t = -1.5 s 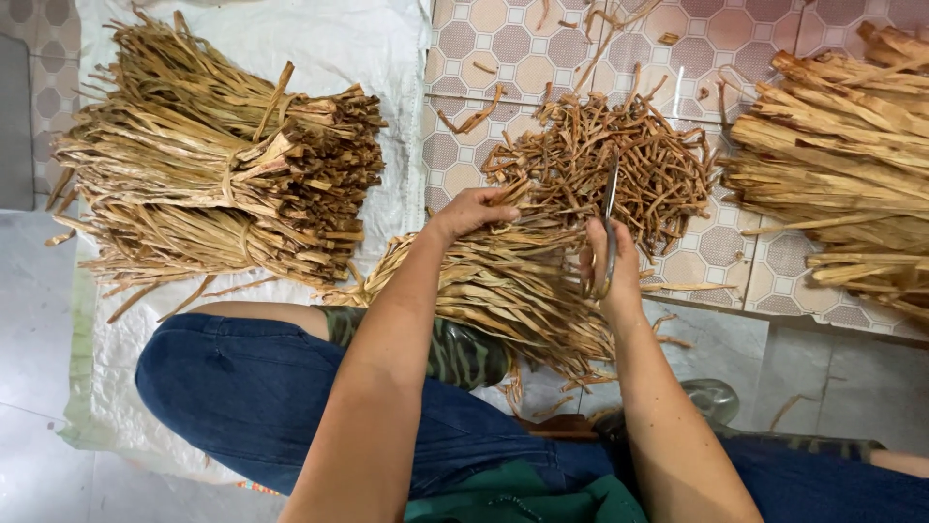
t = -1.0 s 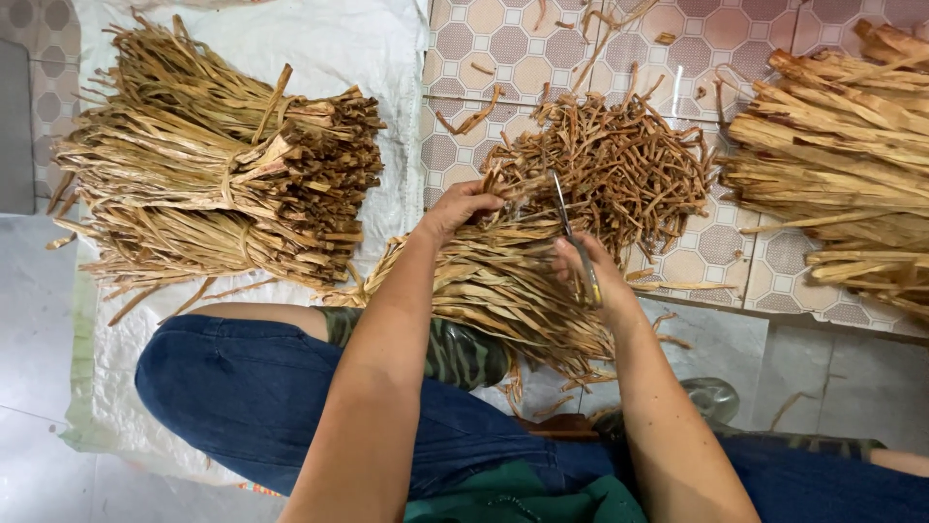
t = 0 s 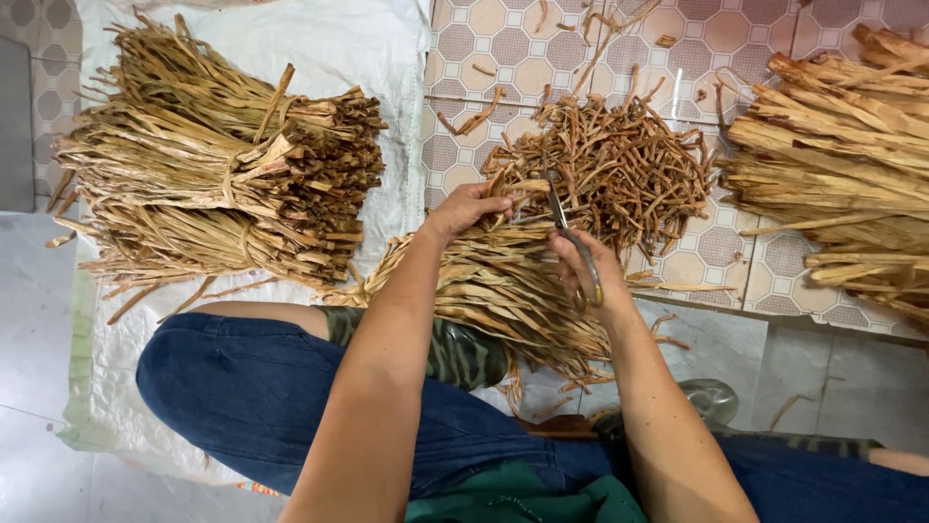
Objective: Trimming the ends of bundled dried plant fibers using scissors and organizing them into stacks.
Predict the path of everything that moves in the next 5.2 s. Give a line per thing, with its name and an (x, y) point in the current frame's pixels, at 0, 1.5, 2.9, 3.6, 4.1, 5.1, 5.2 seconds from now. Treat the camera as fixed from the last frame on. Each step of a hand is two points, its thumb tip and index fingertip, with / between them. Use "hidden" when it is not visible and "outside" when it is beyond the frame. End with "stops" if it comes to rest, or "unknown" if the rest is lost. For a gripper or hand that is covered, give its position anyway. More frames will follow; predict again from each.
metal scissors: (569, 237) (685, 275) hidden hidden hidden (620, 305) (612, 318)
tied bundle of dried fibers: (486, 280) (447, 156) (493, 115) (511, 143) (499, 104) outside outside
left hand: (513, 204)/(513, 202) (394, 171)/(392, 103) (449, 172)/(425, 101) (462, 182)/(451, 122) (434, 153)/(429, 72) outside outside
right hand: (553, 240)/(550, 239) (663, 225)/(667, 226) (714, 254)/(666, 188) (748, 227)/(690, 176) (827, 258)/(817, 195) (618, 288)/(640, 268) (608, 302)/(632, 267)

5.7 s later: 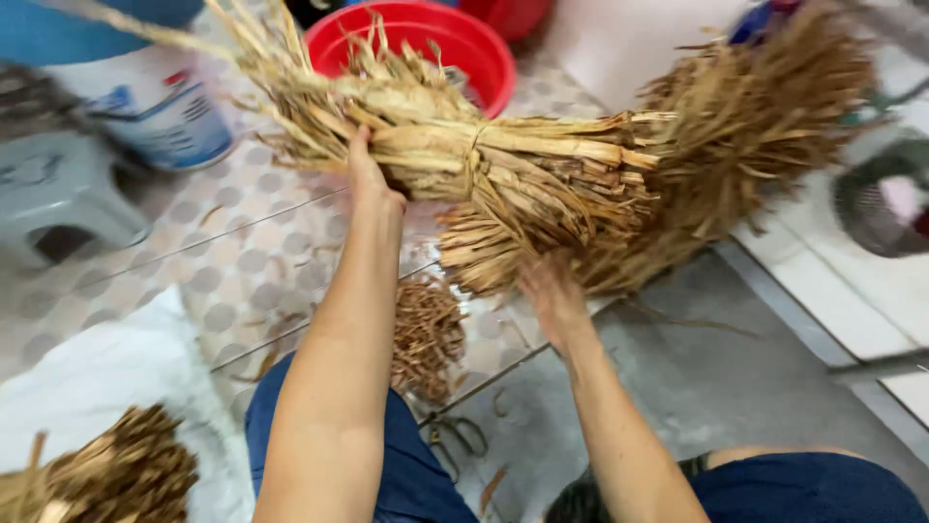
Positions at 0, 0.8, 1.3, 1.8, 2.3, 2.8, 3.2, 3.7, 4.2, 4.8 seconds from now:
metal scissors: (440, 427) (440, 427) (440, 427) (470, 408) (476, 400) (522, 267) (465, 189) (513, 214) (486, 217) (476, 216)
tied bundle of dried fibers: (443, 150) (519, 203) (395, 206) (316, 197) (330, 196) (311, 207) (319, 206) (308, 205) (304, 224) (305, 235)
left hand: (365, 121)/(383, 119) (462, 248)/(450, 153) (388, 215)/(379, 176) (314, 200)/(299, 179) (343, 214)/(317, 192) (364, 224)/(308, 192) (356, 221)/(323, 185) (320, 217)/(320, 188) (338, 235)/(342, 206) (351, 238)/(353, 216)
right hand: (537, 264)/(537, 244) (574, 221)/(586, 192) (537, 220)/(512, 198) (491, 424)/(492, 395) (504, 410)/(493, 388) (532, 285)/(534, 242) (493, 236)/(501, 165) (531, 237)/(535, 187) (510, 248)/(503, 205) (503, 249)/(496, 204)

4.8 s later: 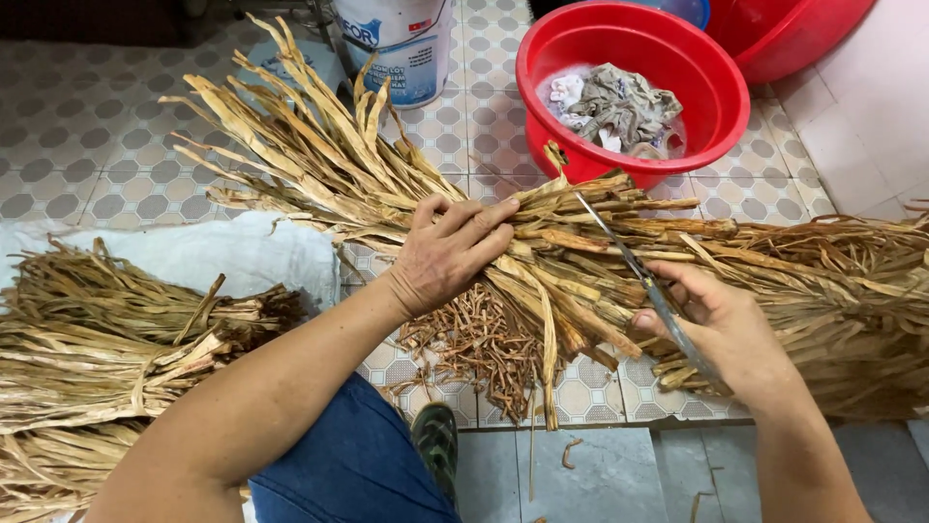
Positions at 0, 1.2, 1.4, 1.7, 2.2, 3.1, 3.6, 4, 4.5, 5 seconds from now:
metal scissors: (649, 288) (640, 313) (637, 314) (639, 306) (695, 280) (716, 219) (726, 333) (665, 283) (678, 294) (632, 348)
tied bundle of dried fibers: (450, 232) (443, 245) (441, 247) (449, 255) (439, 254) (466, 258) (458, 247) (463, 270) (456, 275) (440, 259)
left hand: (489, 251)/(503, 232) (495, 265)/(506, 246) (495, 261)/(508, 246) (509, 281)/(519, 272) (499, 280)/(511, 269) (489, 271)/(513, 247) (442, 266)/(433, 221) (428, 282)/(451, 233) (450, 277)/(452, 260) (437, 231)/(436, 222)
right hand: (637, 321)/(642, 271) (637, 340)/(644, 305) (653, 349)/(657, 301) (637, 342)/(647, 291) (677, 310)/(677, 274) (677, 212)/(703, 166) (683, 325)/(701, 298) (625, 296)/(630, 267) (648, 297)/(652, 286) (609, 327)/(623, 289)

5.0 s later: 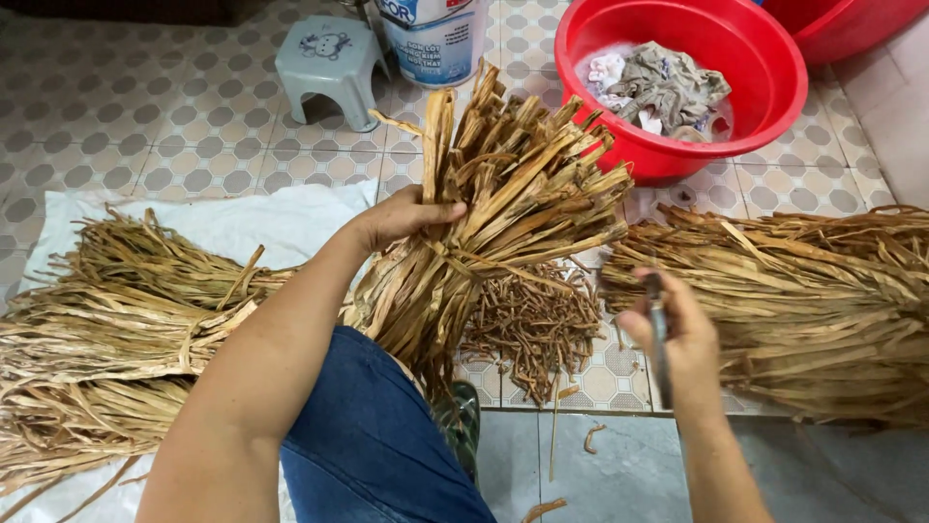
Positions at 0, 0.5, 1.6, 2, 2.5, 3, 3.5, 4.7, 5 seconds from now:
metal scissors: (658, 327) (614, 281) (645, 289) (608, 312) (539, 266) (544, 456) hidden hidden hidden
tied bundle of dried fibers: (464, 240) (473, 243) (449, 224) (453, 215) (469, 219) (545, 222) (695, 328) outside outside
left hand: (463, 211)/(461, 203) (477, 222)/(470, 215) (438, 209)/(428, 217) (432, 191)/(431, 189) (456, 185)/(447, 190) (536, 164)/(514, 157) (712, 297)/(709, 276) outside outside
right hand: (633, 311)/(650, 273) (589, 305)/(619, 263) (608, 298)/(617, 282) (574, 307)/(606, 266) (517, 298)/(549, 255) (551, 480)/(560, 453) outside/(870, 506) outside unknown

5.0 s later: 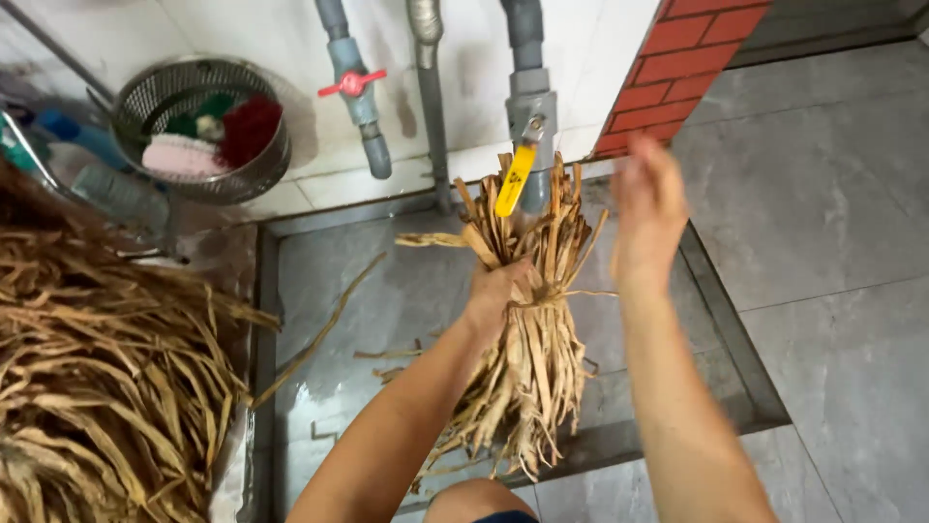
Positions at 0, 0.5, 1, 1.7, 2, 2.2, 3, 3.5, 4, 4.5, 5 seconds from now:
tied bundle of dried fibers: (530, 312) (536, 313) (518, 290) (518, 262) (514, 238) (510, 231) (526, 250) (547, 262) (534, 296) (535, 293) (520, 289)
left hand: (527, 259)/(527, 251) (524, 235)/(517, 229) (513, 235)/(490, 228) (547, 288)/(483, 247) (521, 252)/(493, 239) (522, 257)/(509, 239) (525, 266)/(509, 224) (527, 301)/(521, 255) (513, 246)/(513, 241) (500, 252)/(496, 244) (504, 271)/(494, 268)
right hand: (629, 168)/(641, 143) (552, 230)/(562, 209) (525, 217)/(518, 205) (547, 190)/(553, 187) (536, 272)/(560, 230) (531, 276)/(561, 241) (549, 269)/(568, 241) (580, 232)/(575, 225) (562, 257)/(564, 237) (576, 221)/(584, 211) (568, 221)/(561, 206)

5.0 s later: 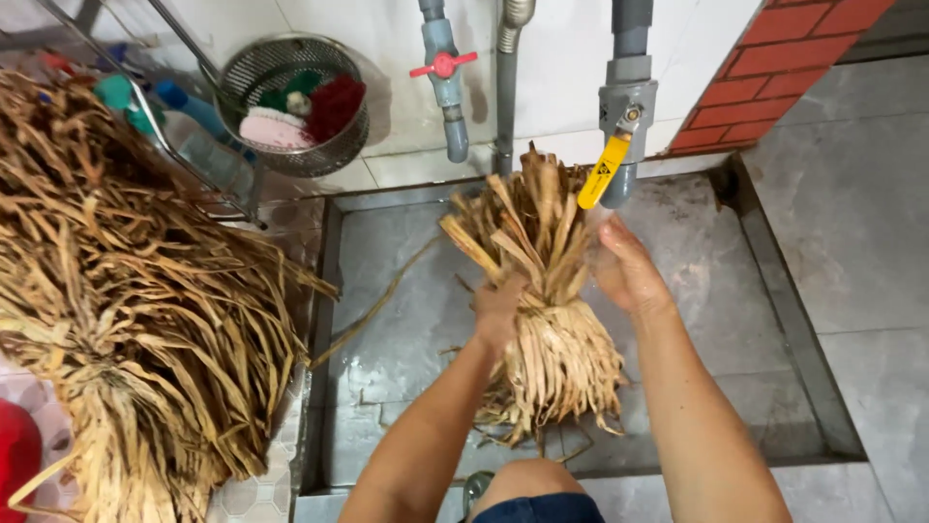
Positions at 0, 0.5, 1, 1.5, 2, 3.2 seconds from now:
tied bundle of dried fibers: (544, 298) (549, 296) (525, 266) (525, 269) (518, 302) (97, 328)
left hand: (526, 279)/(516, 273) (540, 296)/(479, 271) (530, 279)/(500, 260) (525, 286)/(512, 261) (524, 320)/(506, 285) (154, 435)/(96, 394)
right hand: (598, 226)/(592, 205) (588, 226)/(592, 216) (565, 233)/(563, 224) (559, 289)/(563, 276) (640, 246)/(654, 197) unknown

